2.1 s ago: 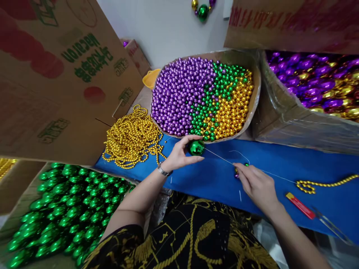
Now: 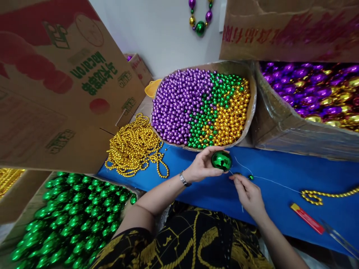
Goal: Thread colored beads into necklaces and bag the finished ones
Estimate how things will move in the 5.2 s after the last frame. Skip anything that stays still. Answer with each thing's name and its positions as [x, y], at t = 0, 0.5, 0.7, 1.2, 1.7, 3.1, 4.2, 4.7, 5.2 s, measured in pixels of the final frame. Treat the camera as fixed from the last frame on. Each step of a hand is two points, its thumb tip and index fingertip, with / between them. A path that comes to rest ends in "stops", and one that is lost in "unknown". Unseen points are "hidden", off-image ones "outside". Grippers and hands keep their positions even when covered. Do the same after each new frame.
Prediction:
long beading needle: [231, 173] [232, 172] [232, 172] [232, 173] [234, 173] [235, 165] [229, 169] [234, 175] [239, 178]
large green bead: [222, 161] [221, 160] [222, 160] [222, 162] [223, 161] [211, 153] [205, 145] [221, 164] [232, 170]
left hand: [224, 176]/[224, 150] [223, 173]/[223, 149] [223, 174]/[224, 150] [223, 175]/[223, 150] [223, 174]/[228, 150] [216, 164]/[216, 143] [201, 144]/[206, 141] [222, 177]/[219, 152] [226, 180]/[234, 157]
right hand: [235, 180]/[230, 178] [236, 180]/[231, 178] [236, 180]/[231, 178] [236, 181]/[231, 178] [238, 180]/[232, 179] [256, 184]/[248, 176] [243, 189]/[237, 182] [240, 184]/[234, 181] [240, 182]/[235, 180]

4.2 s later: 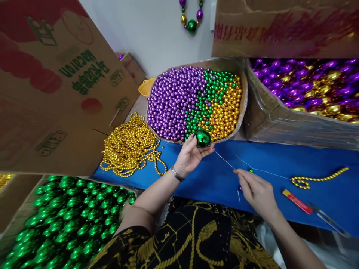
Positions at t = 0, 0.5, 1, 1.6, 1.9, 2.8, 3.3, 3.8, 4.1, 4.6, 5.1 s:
long beading needle: [225, 161] [230, 166] [234, 169] [243, 148] [234, 144] [245, 149] [254, 143] [252, 144] [234, 150] [234, 152] [235, 156]
large green bead: [202, 138] [217, 155] [228, 160] [247, 158] [240, 155] [243, 166] [254, 166] [256, 165] [243, 171] [241, 170] [239, 171]
large purple bead: hidden hidden hidden hidden hidden hidden hidden [234, 119] [222, 128] [225, 132] [227, 142]
left hand: [197, 137]/[202, 135] [219, 167]/[216, 144] [222, 168]/[229, 147] [223, 118]/[226, 118] [226, 126]/[228, 126] [252, 148]/[250, 144] [297, 98]/[307, 93] [238, 113]/[238, 115] [220, 119]/[222, 124] [226, 129]/[221, 128] [231, 146]/[225, 137]
right hand: [239, 178]/[233, 172] [236, 174]/[230, 171] [236, 172]/[231, 171] [249, 171]/[246, 175] [246, 170]/[242, 170] [250, 164]/[245, 152] [263, 158]/[252, 153] [260, 164]/[252, 158] [245, 168]/[239, 161] [244, 168]/[238, 161] [243, 167]/[239, 162]

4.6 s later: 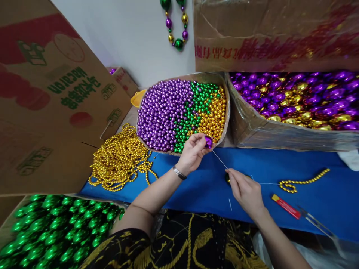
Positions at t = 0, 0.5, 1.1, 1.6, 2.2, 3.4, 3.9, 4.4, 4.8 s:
long beading needle: [220, 160] [221, 164] [219, 155] [219, 152] [218, 153] [219, 153] [231, 154] [232, 168] [230, 150]
large green bead: [228, 178] [226, 179] [227, 178] [228, 178] [229, 177] [230, 178] [235, 178] [240, 177] [240, 186]
small gold bead: hidden hidden [227, 183] [228, 181] [229, 180] [230, 180] [235, 180] [232, 181] [229, 181]
large purple bead: [208, 142] [210, 152] [226, 164] [226, 161] [226, 162] [227, 163] [236, 164] [247, 174] [238, 167]
small green bead: hidden hidden hidden [204, 134] [209, 139] [212, 141] [236, 146] [240, 171] [234, 159]
left hand: [207, 139]/[205, 138] [212, 156]/[208, 146] [198, 134]/[200, 132] [204, 132]/[207, 132] [208, 137]/[209, 138] [211, 142]/[212, 137] [235, 147]/[238, 132] [287, 118]/[294, 117] [225, 132]/[223, 125]
right hand: [230, 176]/[225, 169] [229, 175]/[226, 170] [231, 175]/[228, 170] [231, 172]/[228, 167] [232, 173]/[227, 169] [233, 174]/[229, 169] [242, 172]/[237, 171] [254, 177]/[247, 175] [244, 179]/[241, 177]

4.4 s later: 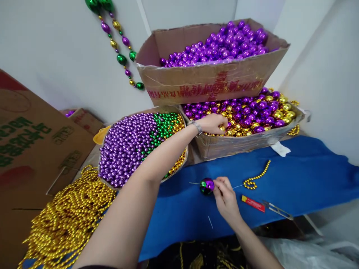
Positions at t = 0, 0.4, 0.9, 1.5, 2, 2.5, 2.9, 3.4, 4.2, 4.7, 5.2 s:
long beading needle: [196, 183] [192, 167] [185, 172] [188, 177] [194, 177] [188, 177] [186, 177] [182, 186] [188, 182] [193, 180] [201, 164]
partly strung necklace with gold bead tail: [254, 180] [254, 180] [254, 180] [254, 180] [254, 180] [254, 180] [254, 180] [254, 180] [221, 190] [226, 182] [225, 182]
large green bead: [204, 190] [207, 198] [200, 197] [199, 194] [200, 195] [200, 195] [199, 195] [197, 195] [194, 193] [203, 187] [205, 186]
large purple bead: [209, 185] [204, 180] [198, 182] [201, 185] [204, 183] [199, 183] [199, 183] [198, 189] hidden hidden hidden
small green bead: [203, 184] [196, 174] [188, 176] [191, 180] [195, 178] [189, 179] [188, 179] [187, 186] hidden hidden hidden
large gold bead: hidden [175, 155] [168, 166] [170, 174] [188, 172] [181, 173] [179, 174] [178, 181] [176, 188] [189, 185] [192, 184]
small purple bead: hidden hidden hidden hidden hidden [158, 159] [159, 167] [162, 181] hidden hidden [195, 182]
left hand: [223, 132]/[227, 130] [177, 154]/[177, 148] [174, 169]/[169, 159] [177, 181]/[172, 165] [158, 154]/[159, 153] [162, 156]/[165, 152] [164, 165]/[166, 161] [168, 176]/[168, 174] [184, 190]/[177, 173] [197, 187]/[198, 179] [201, 186]/[200, 177]
right hand: [214, 186]/[209, 186] [208, 190]/[204, 189] [199, 192]/[197, 190] [200, 193]/[199, 191] [200, 190]/[200, 190] [199, 192]/[198, 190] [199, 192]/[198, 191] [197, 193]/[197, 189] [166, 177]/[166, 177] [189, 169]/[187, 167] [198, 170]/[197, 169]

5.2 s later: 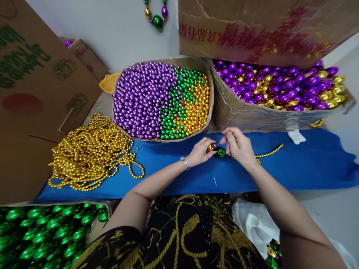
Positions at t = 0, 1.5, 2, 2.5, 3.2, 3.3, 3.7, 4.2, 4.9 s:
long beading needle: [230, 129] [228, 138] [190, 155] [191, 156] [194, 158] [196, 160] [200, 163] [207, 146] [207, 140]
partly strung necklace with gold bead tail: [231, 155] [222, 141] stops
large green bead: [220, 152] [201, 140] stops
large gold bead: [210, 148] [165, 150] stops
small purple bead: [215, 146] [170, 157] stops
large green bead: hidden hidden [47, 192] [166, 144] [174, 149] [181, 153] [189, 157] [213, 153] [214, 150]
right hand: [226, 133]/[222, 135] [233, 153]/[227, 152] [202, 167]/[196, 165] [205, 169]/[200, 165] [206, 167]/[202, 163] [205, 167]/[200, 164] [205, 167]/[200, 166] [220, 163]/[216, 162] [222, 162]/[218, 160]

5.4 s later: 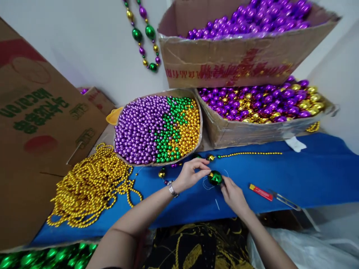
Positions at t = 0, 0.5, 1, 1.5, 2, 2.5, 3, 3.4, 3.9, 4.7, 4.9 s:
long beading needle: [212, 173] [226, 153] [226, 149] [210, 158] [210, 165] [203, 156] [198, 156] [201, 157] [210, 153] [225, 149] [231, 151]
partly strung necklace with gold bead tail: [219, 157] [226, 155] [226, 155] [220, 156] [218, 157] [216, 157] [217, 157] [218, 157] [220, 155] [226, 153] [224, 155]
large green bead: [215, 178] [227, 170] [228, 170] [226, 170] [224, 170] [223, 171] [224, 172] [223, 171] [225, 171] [229, 170] [229, 172]
small gold bead: [203, 162] [217, 171] [230, 180] hidden hidden hidden hidden hidden hidden [233, 181] [233, 181]
large purple bead: hidden hidden [220, 115] [197, 141] [198, 155] [212, 167] [207, 166] [210, 165] [217, 163] [231, 160] [236, 161]
small green bead: hidden hidden hidden hidden hidden hidden [183, 144] [191, 148] [207, 145] [227, 154] [233, 155]
left hand: [211, 170]/[209, 170] [233, 116]/[232, 114] [221, 110]/[224, 108] [198, 142]/[201, 136] [203, 161]/[202, 148] [170, 140]/[171, 138] [182, 141]/[185, 140] [190, 147]/[192, 144] [210, 146]/[213, 138] [245, 123]/[250, 124] [249, 111]/[254, 107]
right hand: [223, 182]/[219, 176] [229, 164]/[221, 161] [233, 168]/[226, 163] [221, 174]/[216, 169] [218, 176]/[214, 172] [217, 176]/[214, 173] [213, 175]/[209, 172] [215, 175]/[211, 171] [225, 171]/[220, 169] [236, 169]/[231, 168] [239, 171]/[234, 171]

